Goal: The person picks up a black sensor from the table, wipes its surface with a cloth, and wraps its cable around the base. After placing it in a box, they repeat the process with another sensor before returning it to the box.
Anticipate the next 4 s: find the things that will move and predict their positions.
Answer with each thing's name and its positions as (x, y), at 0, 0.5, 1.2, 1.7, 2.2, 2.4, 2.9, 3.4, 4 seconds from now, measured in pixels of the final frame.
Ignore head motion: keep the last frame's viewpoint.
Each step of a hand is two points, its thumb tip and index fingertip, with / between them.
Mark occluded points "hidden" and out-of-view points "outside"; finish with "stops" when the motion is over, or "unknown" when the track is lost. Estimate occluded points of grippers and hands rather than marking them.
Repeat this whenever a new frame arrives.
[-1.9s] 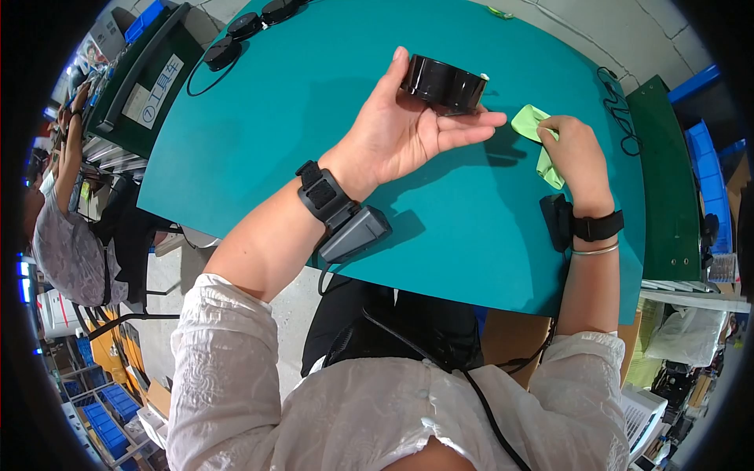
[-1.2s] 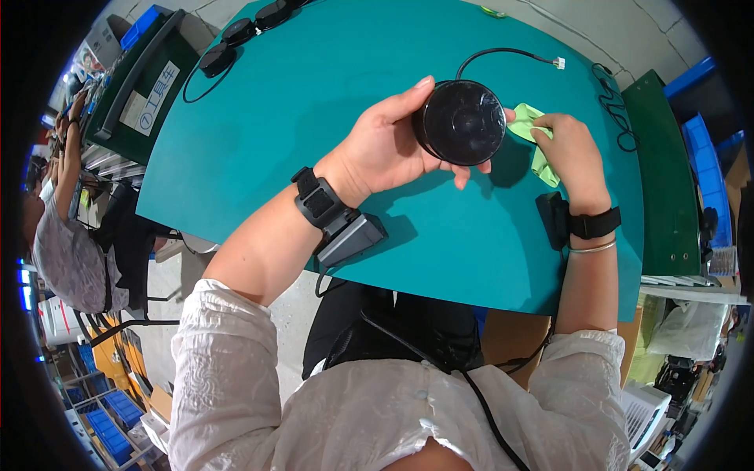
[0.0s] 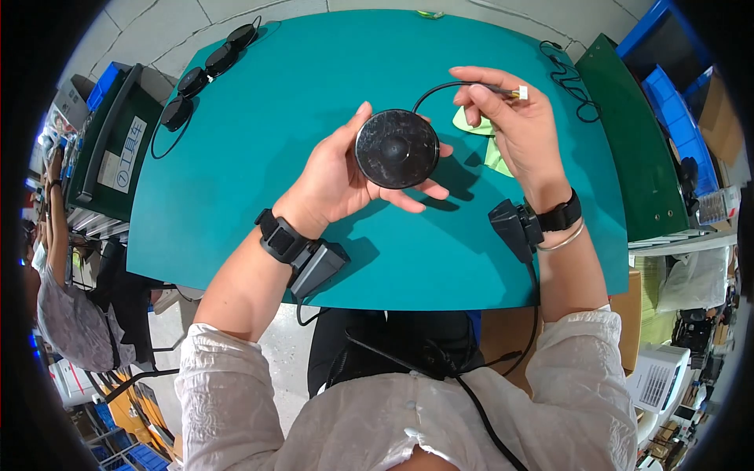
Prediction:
black round sensor with cable: (397, 150) (392, 146) (401, 152) (386, 131) (390, 136) (399, 152) (397, 151) (392, 123) (378, 108)
left hand: (360, 97)/(428, 120) (355, 96)/(411, 125) (359, 96)/(410, 128) (334, 87)/(399, 112) (339, 89)/(398, 116) (350, 92)/(404, 121) (348, 92)/(406, 122) (362, 137)/(390, 93) (371, 142)/(373, 85)
right hand: (470, 89)/(453, 78) (452, 100)/(459, 104) (450, 99)/(452, 113) (439, 119)/(436, 111) (439, 116)/(442, 113) (444, 106)/(447, 117) (440, 109)/(446, 125) (443, 108)/(440, 104) (438, 129)/(424, 107)

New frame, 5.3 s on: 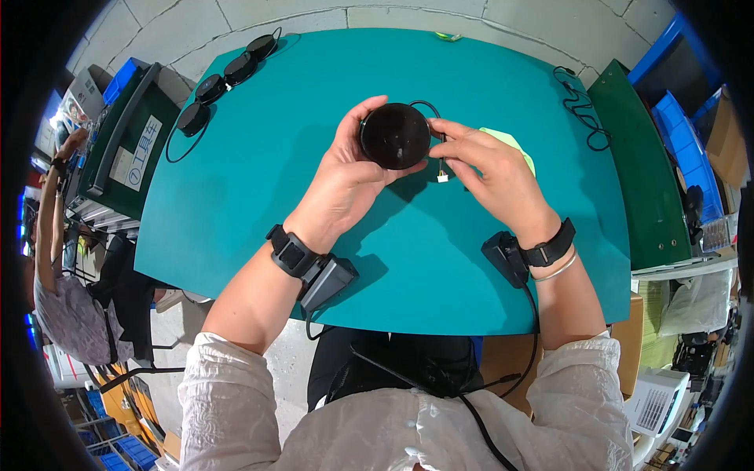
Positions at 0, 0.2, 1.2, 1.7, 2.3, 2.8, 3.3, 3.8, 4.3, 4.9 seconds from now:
black round sensor with cable: (395, 135) (395, 137) (393, 136) (409, 147) (449, 155) (662, 331) (573, 356) (570, 350) hidden hidden
right hand: (452, 162)/(440, 151) (451, 162)/(439, 152) (453, 163)/(436, 147) (530, 131)/(503, 91) (445, 186)/(451, 117) (645, 338)/(669, 317) (565, 367)/(583, 357) (564, 359)/(585, 351) (582, 352)/(596, 343) (629, 179)/(619, 176)

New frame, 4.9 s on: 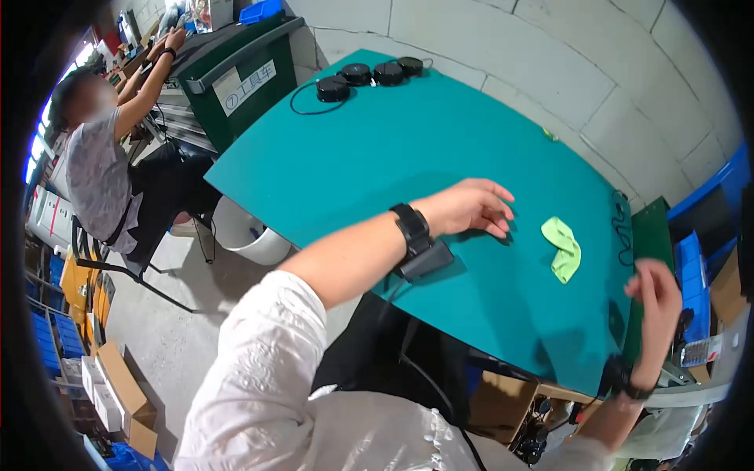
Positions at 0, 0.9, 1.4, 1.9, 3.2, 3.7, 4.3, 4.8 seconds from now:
light green cloth: (563, 247) (563, 247) (563, 247) (563, 247) (563, 247) (563, 247) (557, 250) (548, 225)
black sensor with looped cable: (332, 88) hidden hidden (329, 107) (339, 153) stops
black sensor with blue logo: (356, 74) (360, 74) (356, 75) (371, 99) (364, 130) stops
black round sensor: (388, 73) (388, 73) (387, 73) (404, 93) (425, 149) stops
black round sensor with long cable: (410, 66) (410, 66) (410, 65) (422, 80) (469, 170) (519, 211) (503, 220) (515, 227)
left hand: (501, 202)/(511, 199) (365, 90)/(353, 64) (360, 89)/(357, 69) (366, 110)/(371, 92) (435, 130)/(433, 106) (515, 171)/(540, 194) (506, 179)/(530, 200) (515, 191)/(539, 214)
right hand: (642, 271)/(636, 269) (494, 129)/(498, 115) (379, 81)/(388, 58) (403, 109)/(401, 82) (467, 184)/(466, 148) (520, 234)/(550, 175) (563, 243)/(566, 238) (557, 236)/(557, 232)

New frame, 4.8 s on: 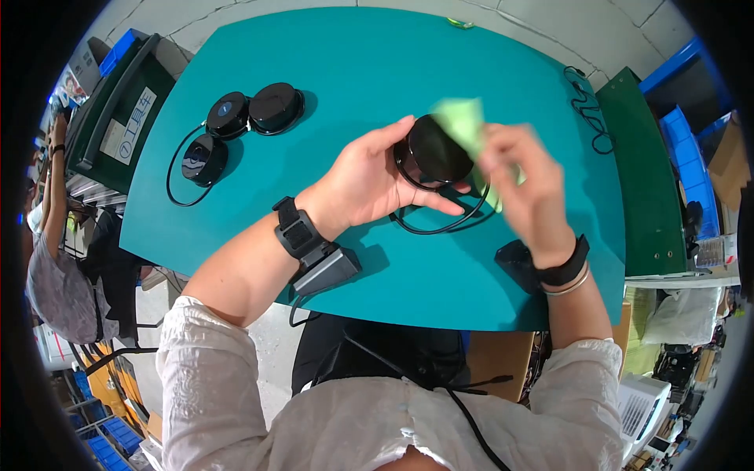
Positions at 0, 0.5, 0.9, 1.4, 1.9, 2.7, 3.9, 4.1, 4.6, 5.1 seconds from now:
light green cloth: (474, 139) (434, 131) (428, 135) (431, 127) (423, 144) (438, 143) (423, 150) (459, 144) (500, 182) (500, 182)
black round sensor with long cable: (434, 152) (415, 146) (421, 159) (428, 158) (435, 176) (425, 157) (436, 185) (445, 178) (430, 143) (443, 152)
left hand: (402, 110)/(454, 128) (387, 100)/(448, 129) (391, 100)/(455, 133) (401, 105)/(455, 141) (409, 112)/(466, 151) (392, 102)/(461, 137) (420, 127)/(469, 165) (415, 117)/(474, 165) (390, 96)/(454, 120) (425, 128)/(443, 113)
right hand: (486, 155)/(486, 148) (443, 209)/(432, 128) (441, 207)/(422, 137) (444, 193)/(424, 136) (439, 213)/(416, 151) (450, 193)/(436, 131) (450, 191)/(427, 139) (480, 155)/(458, 128) (514, 136)/(502, 111) (492, 151)/(481, 143)

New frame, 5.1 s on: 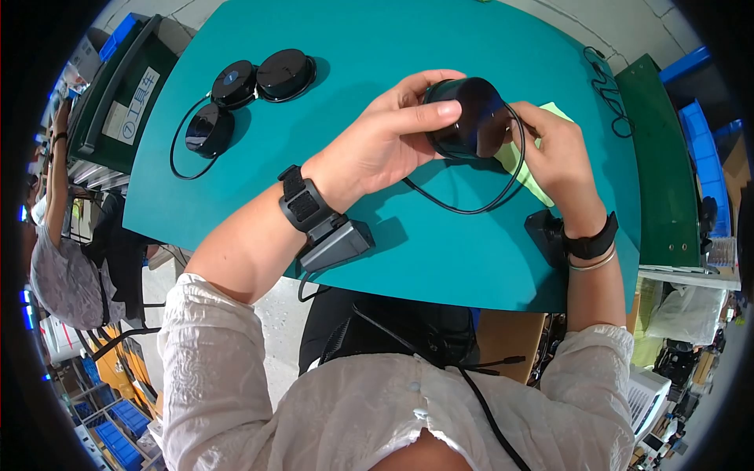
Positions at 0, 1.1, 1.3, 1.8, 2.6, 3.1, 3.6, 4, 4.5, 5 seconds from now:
black round sensor with long cable: (465, 119) (436, 88) (429, 81) (412, 69) (386, 77) (409, 89) (415, 90) (418, 93) (421, 95) (428, 94)
left hand: (450, 91)/(466, 79) (392, 50)/(462, 67) (390, 53)/(448, 62) (378, 42)/(427, 49) (365, 57)/(381, 58) (391, 66)/(406, 69) (395, 68)/(408, 67) (402, 72)/(413, 69) (403, 71)/(413, 70) (415, 87)/(422, 68)
right hand: (515, 122)/(504, 113) (536, 113)/(526, 92) (494, 175)/(482, 162) (488, 202)/(481, 179) (616, 89)/(604, 82) (513, 135)/(490, 126) (518, 119)/(464, 114) (519, 120)/(484, 103) (506, 154)/(477, 170) (491, 153)/(465, 167)

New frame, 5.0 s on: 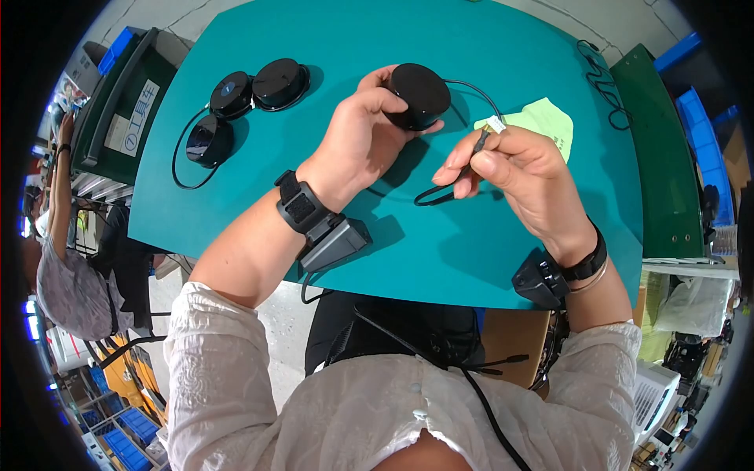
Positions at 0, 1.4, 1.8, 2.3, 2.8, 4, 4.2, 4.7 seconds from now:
black round sensor with long cable: (416, 97) (440, 122) (446, 147) (443, 143) (445, 107) (429, 83) (424, 80) (420, 80)
left hand: (403, 90)/(411, 71) (402, 69)/(467, 105) (417, 80)/(475, 141) (433, 92)/(471, 137) (416, 87)/(469, 101) (423, 81)/(425, 54) (424, 81)/(422, 51) (414, 71)/(423, 55)
right hand: (477, 151)/(454, 167) (625, 83)/(610, 58) (594, 75)/(578, 58) (588, 73)/(573, 61) (609, 79)/(595, 70) (473, 167)/(460, 172) (460, 190)/(450, 185) (449, 206)/(444, 195)

